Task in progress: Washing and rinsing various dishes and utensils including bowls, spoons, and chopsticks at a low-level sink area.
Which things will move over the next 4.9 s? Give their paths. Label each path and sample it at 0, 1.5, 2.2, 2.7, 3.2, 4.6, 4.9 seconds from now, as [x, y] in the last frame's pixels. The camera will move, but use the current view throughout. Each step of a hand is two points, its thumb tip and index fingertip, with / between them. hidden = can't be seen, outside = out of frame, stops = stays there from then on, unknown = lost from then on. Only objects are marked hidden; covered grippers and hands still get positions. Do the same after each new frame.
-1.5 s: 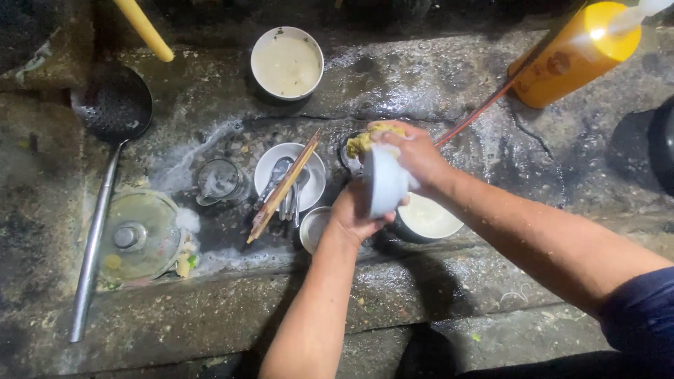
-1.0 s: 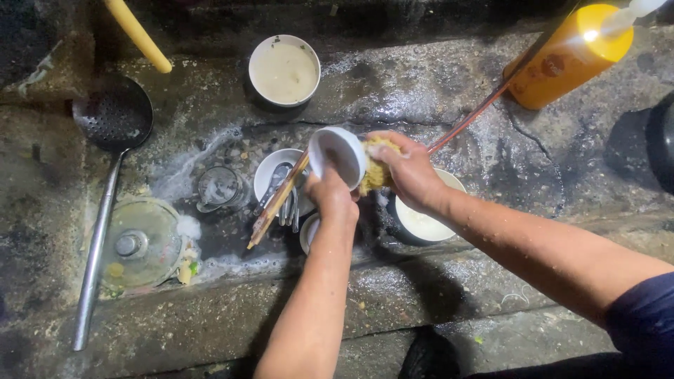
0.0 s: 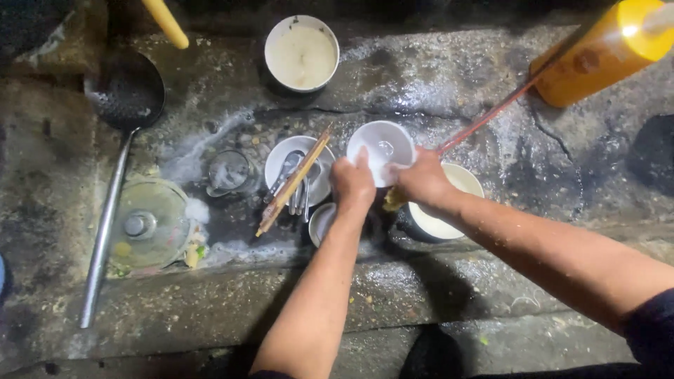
small pale blue-white bowl: [381, 153] [427, 117] stops
large white bowl: [301, 54] [301, 57] [311, 50] [316, 103] [312, 97] [319, 116] [293, 134]
yellow scrubbing cloth: [395, 198] [511, 173] [450, 202] [435, 140] [318, 126] hidden hidden
left hand: [366, 151]/[361, 166] [283, 88]/[279, 92] [300, 95]/[311, 93] [303, 81]/[296, 84] [311, 73]/[314, 77] [283, 87]/[285, 82] [269, 117]/[267, 112]
right hand: [380, 176]/[387, 159] [496, 180]/[496, 160] [440, 213]/[444, 195] [393, 148]/[416, 116] [321, 138]/[318, 120] [280, 133]/[278, 108] [280, 174]/[286, 165]

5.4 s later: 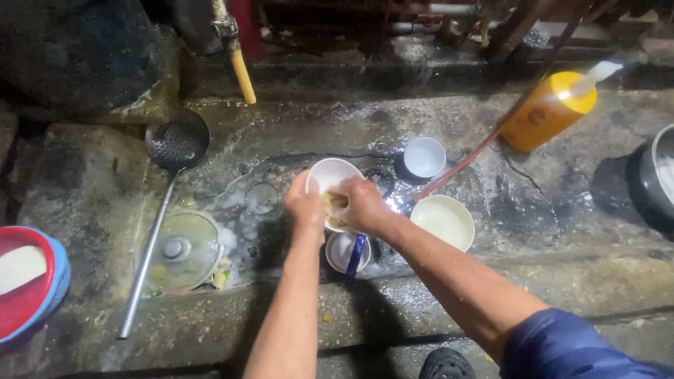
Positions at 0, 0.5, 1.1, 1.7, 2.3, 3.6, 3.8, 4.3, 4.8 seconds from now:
large white bowl: [335, 189] [329, 201] [333, 216] [348, 187] [361, 182] [317, 168] [332, 169] [365, 221] [367, 194]
yellow scrubbing cloth: [335, 202] [329, 205] [325, 194] [358, 178] [371, 180] [360, 191] [370, 183] [371, 167] [395, 173]
left hand: [320, 178]/[315, 170] [309, 190]/[307, 180] [320, 193]/[316, 186] [332, 186]/[319, 160] [339, 184]/[330, 163] [301, 181]/[280, 177] [333, 198]/[307, 180] [353, 200]/[362, 200] [361, 195]/[361, 178]
right hand: [329, 212]/[334, 194] [332, 189]/[326, 177] [336, 223]/[317, 165] [347, 178]/[362, 171] [358, 177]/[375, 175] [342, 186]/[358, 187] [358, 178]/[369, 174] [367, 167]/[357, 164] [394, 167]/[385, 168]

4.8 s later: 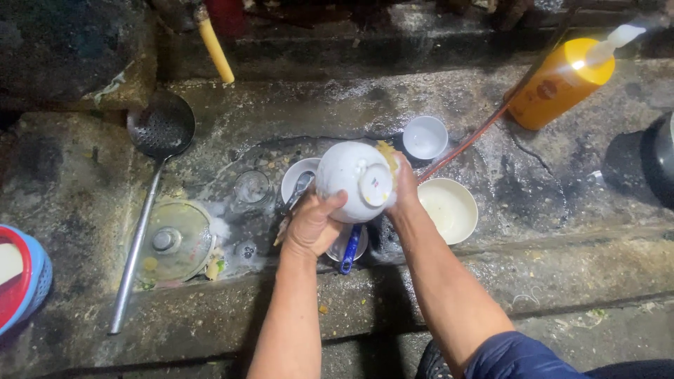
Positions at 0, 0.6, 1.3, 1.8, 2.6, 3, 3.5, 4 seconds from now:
large white bowl: [355, 182] [324, 173] [321, 167] [315, 179] [325, 175] [324, 172] [360, 196] [354, 175]
yellow scrubbing cloth: [389, 157] [366, 163] [361, 161] [350, 179] [365, 170] [369, 178] [384, 161] [385, 188]
left hand: [348, 183]/[348, 164] [347, 170]/[337, 161] [337, 161]/[330, 163] [319, 164]/[315, 166] [329, 168]/[329, 167] [315, 160]/[318, 163] [347, 188]/[346, 169] [352, 184]/[334, 149]
right hand: [388, 150]/[379, 152] [347, 168]/[358, 162] [342, 163]/[358, 158] [337, 183]/[340, 158] [336, 173]/[351, 162] [353, 174]/[359, 170] [387, 164]/[384, 162] [385, 168]/[389, 170]

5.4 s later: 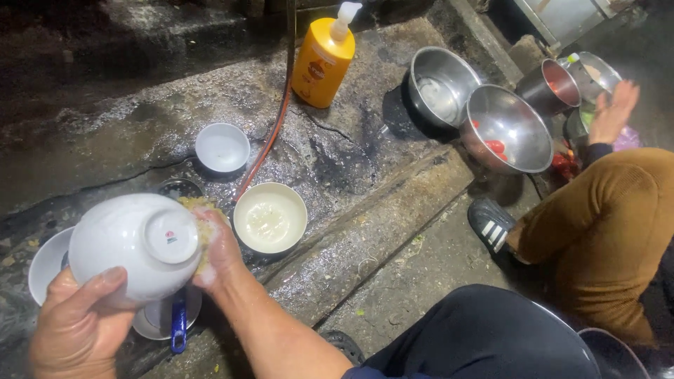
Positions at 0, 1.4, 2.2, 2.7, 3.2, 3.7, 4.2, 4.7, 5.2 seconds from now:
large white bowl: [135, 249] [101, 205] [118, 223] [124, 222] [78, 224] [135, 242] [151, 243] [120, 254] [102, 242]
yellow scrubbing cloth: [200, 226] [178, 243] [186, 257] [191, 257] [169, 243] [188, 254] [207, 264] [186, 272] [175, 259]
left hand: [117, 267]/[109, 219] [158, 236]/[163, 242] [102, 236]/[59, 220] [52, 214]/[83, 219] [39, 222]/[28, 212] [118, 240]/[107, 239] [149, 250]/[125, 239] [125, 265]/[95, 254] [104, 252]/[64, 256]
right hand: [194, 209]/[177, 203] [140, 195]/[170, 205] [152, 236]/[200, 223] [146, 238]/[191, 226] [133, 232]/[177, 221] [173, 198]/[186, 206] [183, 222]/[175, 218] [152, 229]/[157, 230] [155, 214]/[161, 223]

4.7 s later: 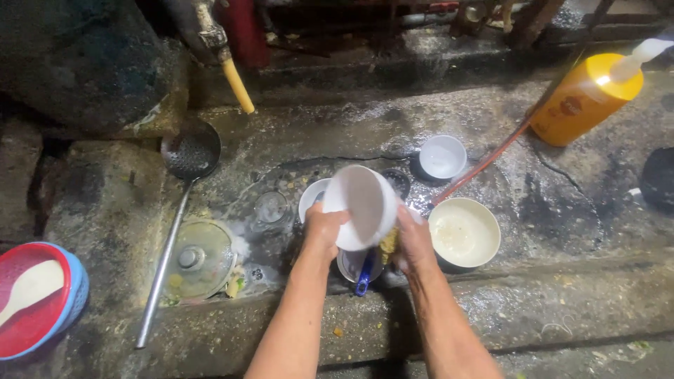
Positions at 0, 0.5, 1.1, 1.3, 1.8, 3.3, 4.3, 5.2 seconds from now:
large white bowl: [359, 207] [353, 196] [352, 140] [347, 131] [347, 127] [346, 133] stops
yellow scrubbing cloth: [390, 241] [387, 227] [439, 214] [451, 215] [447, 220] [450, 231] stops
bunch of wooden chopsticks: [353, 178] [353, 178] [353, 178] [353, 178] [353, 178] [333, 230] [341, 175] [341, 191]
left hand: [353, 217]/[336, 202] [347, 202]/[324, 195] [341, 166]/[328, 160] [337, 156]/[326, 151] [339, 147]/[328, 146] [340, 216]/[341, 215] [342, 171]/[342, 187] [348, 194]/[350, 207]
right hand: [386, 198]/[383, 201] [394, 189]/[387, 197] [454, 187]/[459, 206] [456, 193]/[464, 202] [437, 236]/[443, 216] [493, 225]/[500, 219] stops

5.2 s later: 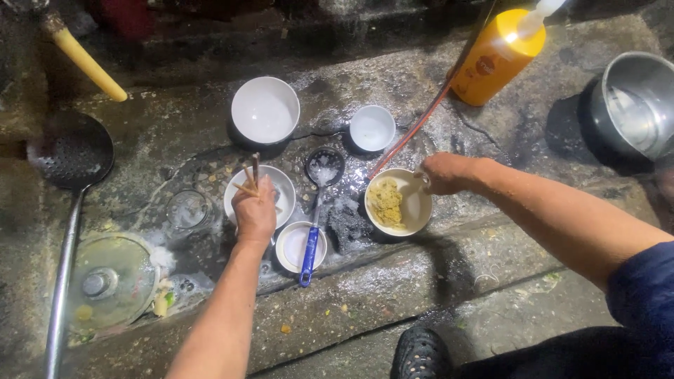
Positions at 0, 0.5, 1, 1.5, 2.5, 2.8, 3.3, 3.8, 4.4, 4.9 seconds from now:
bunch of wooden chopsticks: [252, 184] [254, 178] [258, 178] [259, 179] [263, 173] [263, 173] [267, 172] [266, 173] [282, 189] hidden
left hand: [273, 180]/[278, 194] [273, 178]/[274, 191] [263, 176]/[271, 194] [262, 177]/[268, 193] [261, 174]/[266, 188] [261, 173]/[268, 189] [264, 174]/[268, 188] [266, 175]/[267, 184] [286, 188]/[291, 191] [274, 158]/[275, 160]
right hand: [420, 193]/[425, 183] [424, 190]/[429, 178] [432, 181]/[432, 172] [436, 174]/[434, 161] [445, 168]/[444, 161] [446, 166]/[443, 161] [444, 166]/[446, 163] [436, 167]/[438, 159] [292, 178]/[279, 131] [259, 160]/[267, 157]

